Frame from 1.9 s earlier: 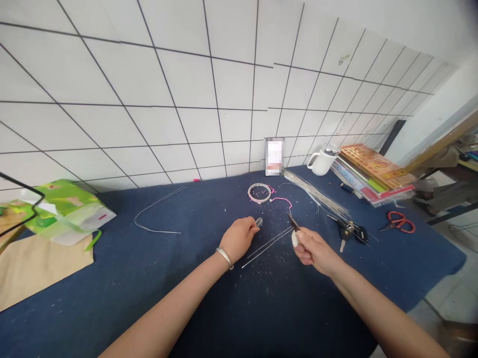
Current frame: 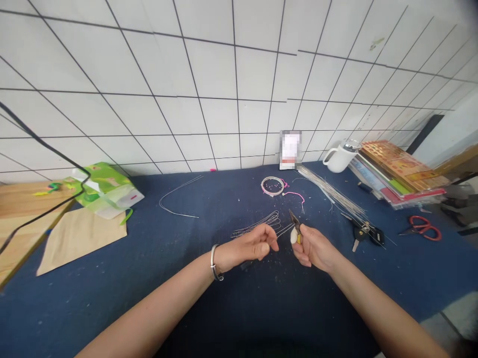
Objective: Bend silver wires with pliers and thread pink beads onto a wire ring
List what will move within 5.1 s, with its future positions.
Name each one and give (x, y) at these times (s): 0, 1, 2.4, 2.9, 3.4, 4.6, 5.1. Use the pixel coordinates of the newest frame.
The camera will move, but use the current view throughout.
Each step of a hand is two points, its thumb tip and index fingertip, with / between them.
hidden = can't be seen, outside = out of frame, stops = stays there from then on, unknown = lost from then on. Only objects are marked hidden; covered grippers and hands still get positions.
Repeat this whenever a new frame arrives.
yellow-handled pliers: (298, 228) (297, 232) (299, 240) (310, 225) hidden hidden hidden
folded silver wire: (278, 236) (276, 238) (249, 213) (275, 230) (273, 227) (281, 237) (282, 235)
left hand: (273, 245)/(279, 242) (269, 241)/(278, 248) (249, 219)/(252, 225) (265, 236)/(268, 244) (261, 231)/(264, 241) (270, 242)/(270, 251) (270, 240)/(272, 249)
right hand: (302, 226)/(297, 241) (303, 229)/(294, 242) (301, 238)/(298, 248) (299, 227)/(295, 221) (303, 216)/(300, 221) (306, 220)/(297, 218) (309, 219)/(299, 219)

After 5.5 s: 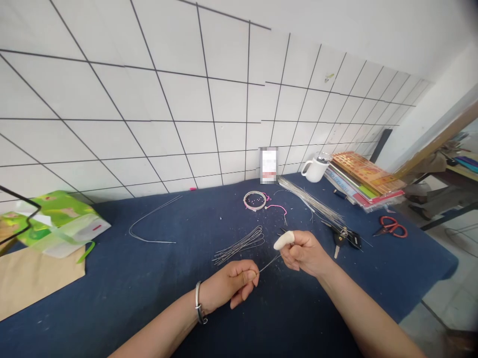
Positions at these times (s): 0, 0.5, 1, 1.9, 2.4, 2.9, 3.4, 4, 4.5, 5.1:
yellow-handled pliers: hidden (286, 234) (286, 234) (299, 244) (248, 250) (249, 250) (252, 252) (255, 254) (252, 258) (256, 251)
folded silver wire: (266, 266) (270, 268) (267, 259) (239, 236) (230, 234) (239, 243) (242, 247) (246, 249) (243, 249) (243, 244)
left hand: (258, 271)/(257, 284) (263, 274)/(262, 288) (266, 272)/(270, 281) (237, 242)/(240, 242) (228, 240)/(233, 238) (234, 248)/(241, 246) (236, 252)/(245, 249) (238, 257)/(247, 251) (233, 255)/(243, 253) (234, 254)/(238, 255)
right hand: (290, 250)/(278, 246) (290, 244)/(285, 249) (274, 246)/(269, 252) (306, 252)/(302, 249) (261, 255)/(249, 260) (264, 246)/(245, 257) (263, 252)/(253, 266) (263, 257)/(260, 274) (257, 259)/(251, 271) (256, 257)/(263, 261)

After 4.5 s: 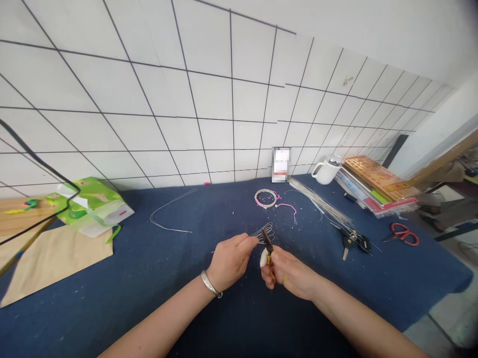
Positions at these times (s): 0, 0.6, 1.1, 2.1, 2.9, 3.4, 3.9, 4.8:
yellow-handled pliers: (270, 250) (272, 244) (270, 247) (268, 235) (308, 216) (257, 241) (268, 252) (291, 241)
folded silver wire: (259, 242) (259, 238) (260, 238) (264, 235) (240, 222) (246, 225) (256, 242) (215, 200)
left hand: (249, 247)/(257, 246) (250, 246)/(253, 248) (249, 241)/(261, 236) (255, 239)/(259, 251) (240, 226)/(242, 231) (246, 226)/(251, 235) (256, 244)/(252, 250) (227, 199)/(231, 199)
right hand: (273, 252)/(267, 263) (272, 250)/(277, 255) (273, 247)/(271, 266) (267, 240)/(275, 244) (301, 214)/(290, 241) (262, 235)/(258, 256) (271, 242)/(276, 278) (288, 245)/(282, 247)

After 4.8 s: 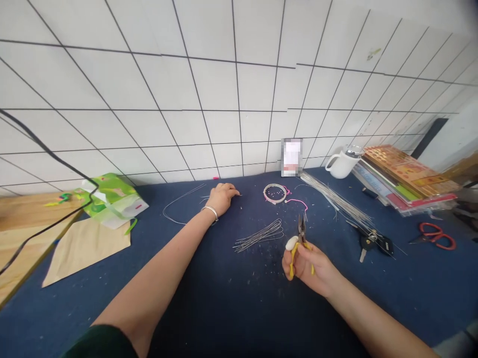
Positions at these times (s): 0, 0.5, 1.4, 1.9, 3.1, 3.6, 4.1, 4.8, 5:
yellow-handled pliers: (302, 242) (305, 233) (306, 230) hidden (308, 242) stops
folded silver wire: hidden hidden (270, 219) (280, 230) (291, 232) (282, 229) (283, 232) (294, 240) (296, 241)
left hand: (235, 195)/(239, 194) (272, 229)/(267, 229) (267, 223)/(269, 224) (273, 231)/(278, 234) (284, 242)/(291, 243) (276, 229)/(286, 241) (276, 233)/(286, 240) (287, 245)/(288, 255) (289, 247)/(289, 258)
right hand: (298, 246)/(292, 248) (306, 234)/(296, 237) (303, 233)/(310, 230) (294, 226)/(292, 231) (304, 219)/(310, 230) (290, 216)/(289, 221) (300, 214)/(297, 218) (307, 227)/(302, 225) (310, 225)/(304, 226)

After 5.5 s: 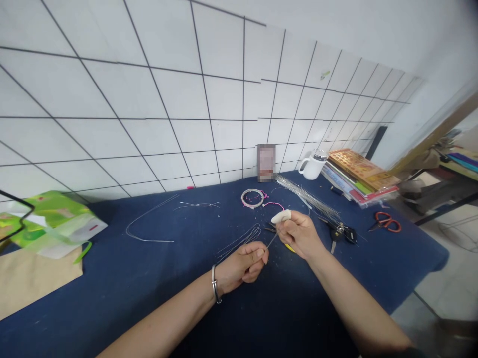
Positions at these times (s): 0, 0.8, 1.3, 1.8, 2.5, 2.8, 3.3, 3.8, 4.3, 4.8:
yellow-handled pliers: (285, 241) (283, 238) (282, 236) (284, 233) (265, 255) (271, 253) (269, 256) (268, 255) (271, 255) (268, 253)
folded silver wire: (271, 242) (270, 241) (247, 234) (245, 231) (254, 237) (257, 241) (252, 237) (253, 241) (257, 248) (256, 247)
left hand: (264, 250)/(264, 261) (269, 249)/(275, 257) (244, 236)/(253, 242) (242, 234)/(247, 238) (249, 242)/(255, 241) (252, 245)/(258, 244) (249, 242)/(254, 242) (250, 245)/(255, 246) (256, 251)/(260, 254) (251, 250)/(259, 255)
right hand: (284, 222)/(277, 221) (273, 229)/(272, 238) (285, 245)/(284, 233) (291, 237)/(285, 230) (266, 253)/(260, 260) (270, 248)/(263, 255) (270, 249)/(263, 258) (269, 249)/(262, 258) (273, 241)/(262, 255) (266, 254)/(267, 259)

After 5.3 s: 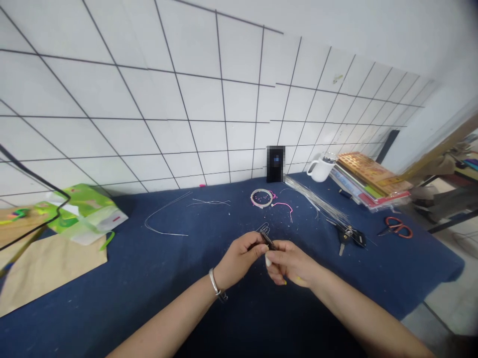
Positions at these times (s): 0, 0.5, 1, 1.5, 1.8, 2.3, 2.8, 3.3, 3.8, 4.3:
yellow-handled pliers: (272, 247) (272, 254) (269, 251) (271, 247) (280, 241) (276, 233) (279, 240) (276, 242) (278, 235) (275, 226)
folded silver wire: (265, 246) (264, 247) (263, 245) (265, 241) (270, 236) (271, 232) (267, 236) (264, 233) (269, 225) (268, 249)
left hand: (267, 246)/(267, 252) (267, 249)/(268, 254) (265, 245)/(264, 250) (264, 242)/(266, 243) (263, 243)/(269, 236) (262, 242)/(267, 252) (261, 241)/(265, 247) (256, 240)/(259, 241) (258, 243)/(260, 248) (261, 241)/(266, 251)
right hand: (269, 254)/(269, 260) (272, 256)/(263, 266) (270, 253)/(265, 263) (267, 252)/(268, 259) (273, 247)/(277, 254) (279, 236)/(280, 237) (273, 248)/(276, 254) (269, 252)/(273, 258) (271, 244)/(275, 247) (284, 223)/(283, 222)

